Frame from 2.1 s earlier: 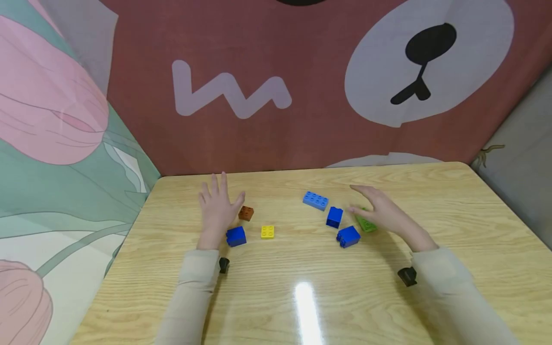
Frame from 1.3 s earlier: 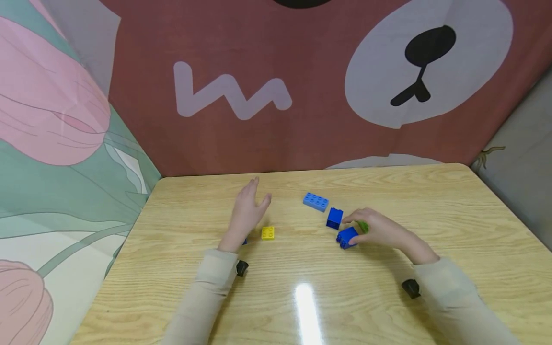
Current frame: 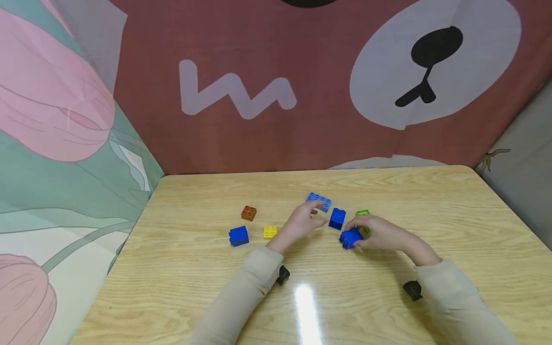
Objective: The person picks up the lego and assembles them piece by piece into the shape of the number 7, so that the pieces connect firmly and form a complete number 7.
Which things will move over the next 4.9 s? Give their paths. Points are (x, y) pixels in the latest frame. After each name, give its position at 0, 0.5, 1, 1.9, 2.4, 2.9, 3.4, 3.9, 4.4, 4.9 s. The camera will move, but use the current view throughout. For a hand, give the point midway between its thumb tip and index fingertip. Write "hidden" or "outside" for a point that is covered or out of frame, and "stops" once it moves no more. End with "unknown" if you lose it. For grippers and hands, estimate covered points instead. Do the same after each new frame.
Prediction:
dark blue square lego brick: (351, 238) (354, 237) (355, 237) (355, 237) (355, 237) (354, 236) (350, 232) (346, 228) (335, 224) (320, 223)
dark blue square lego brick: (337, 218) (337, 218) (338, 218) (334, 221) (329, 221) (326, 220) (324, 220) (322, 223) (313, 213) (308, 208)
left hand: (330, 211) (334, 210) (337, 210) (338, 215) (331, 215) (327, 215) (328, 217) (326, 221) (317, 213) (313, 209)
right hand: (353, 240) (355, 239) (356, 238) (355, 238) (355, 238) (354, 237) (352, 232) (350, 228) (341, 224) (326, 222)

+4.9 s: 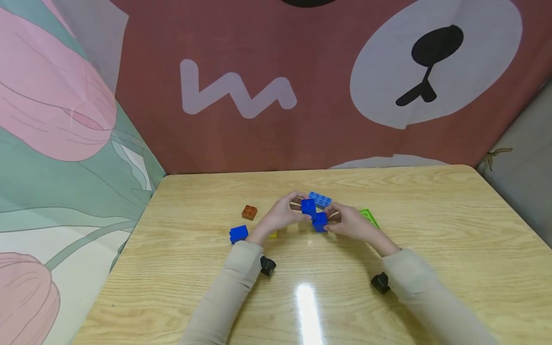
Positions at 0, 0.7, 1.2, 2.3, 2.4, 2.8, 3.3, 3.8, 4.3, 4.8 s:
dark blue square lego brick: (320, 222) (309, 226) stops
right hand: (326, 222) (317, 223) (315, 213) (315, 215) (315, 216) (316, 217) (317, 217) (314, 211) stops

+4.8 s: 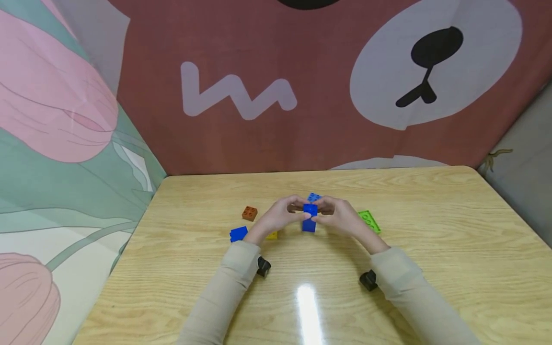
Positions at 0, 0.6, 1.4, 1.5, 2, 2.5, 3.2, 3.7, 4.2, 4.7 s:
dark blue square lego brick: (239, 234) (239, 234) (239, 234) (239, 234) (239, 234) (241, 237) (239, 236) (243, 227) (251, 221) (266, 213)
left hand: (313, 209) (313, 209) (271, 209) (265, 211) (249, 222) (248, 231) (247, 235) (250, 224) (257, 218) (272, 209)

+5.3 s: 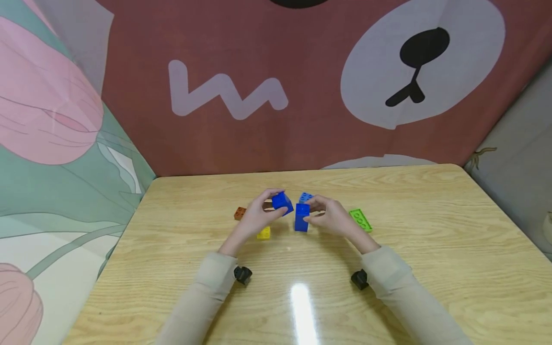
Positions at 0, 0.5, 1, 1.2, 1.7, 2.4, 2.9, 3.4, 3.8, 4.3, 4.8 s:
dark blue square lego brick: (282, 203) (293, 199) (301, 202) stops
left hand: (288, 199) (298, 198) (304, 199) stops
right hand: (307, 212) (307, 213) (307, 212) (306, 213) (307, 205) (307, 202) (307, 204) (308, 205) (324, 208) (348, 218) (356, 214)

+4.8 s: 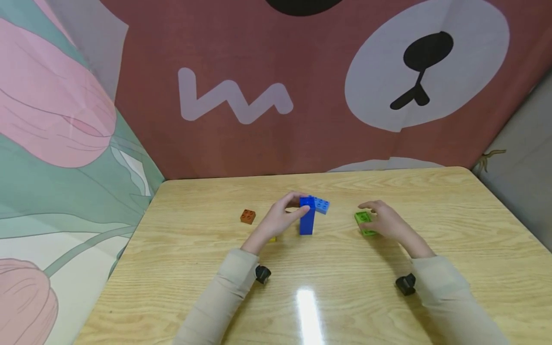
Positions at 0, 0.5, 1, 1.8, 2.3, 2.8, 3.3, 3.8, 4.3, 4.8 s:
lime green flat lego plate: (365, 223) (363, 222) (361, 220) (352, 201) (345, 196) (326, 190) (309, 197) (304, 200) (296, 201) (293, 201)
left hand: (312, 202) (312, 202) (312, 201) (312, 202) (312, 201) (311, 201) (310, 202) (308, 207) (304, 208) (297, 200)
right hand: (361, 216) (368, 224) (367, 228) (360, 199) (353, 192) (335, 190) (319, 198) (314, 200) (305, 200) (302, 200)

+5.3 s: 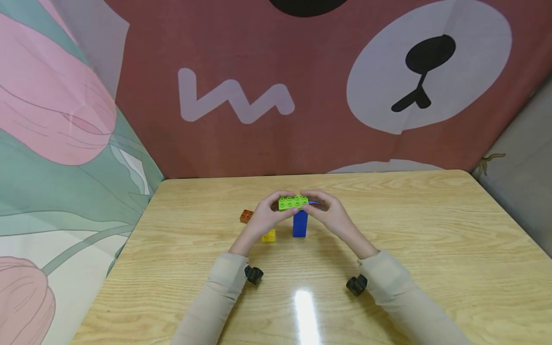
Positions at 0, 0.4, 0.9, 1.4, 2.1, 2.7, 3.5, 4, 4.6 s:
left hand: (299, 202) (299, 203) (300, 201) (301, 202) (300, 202) (265, 213) (261, 238) (261, 242) (266, 237)

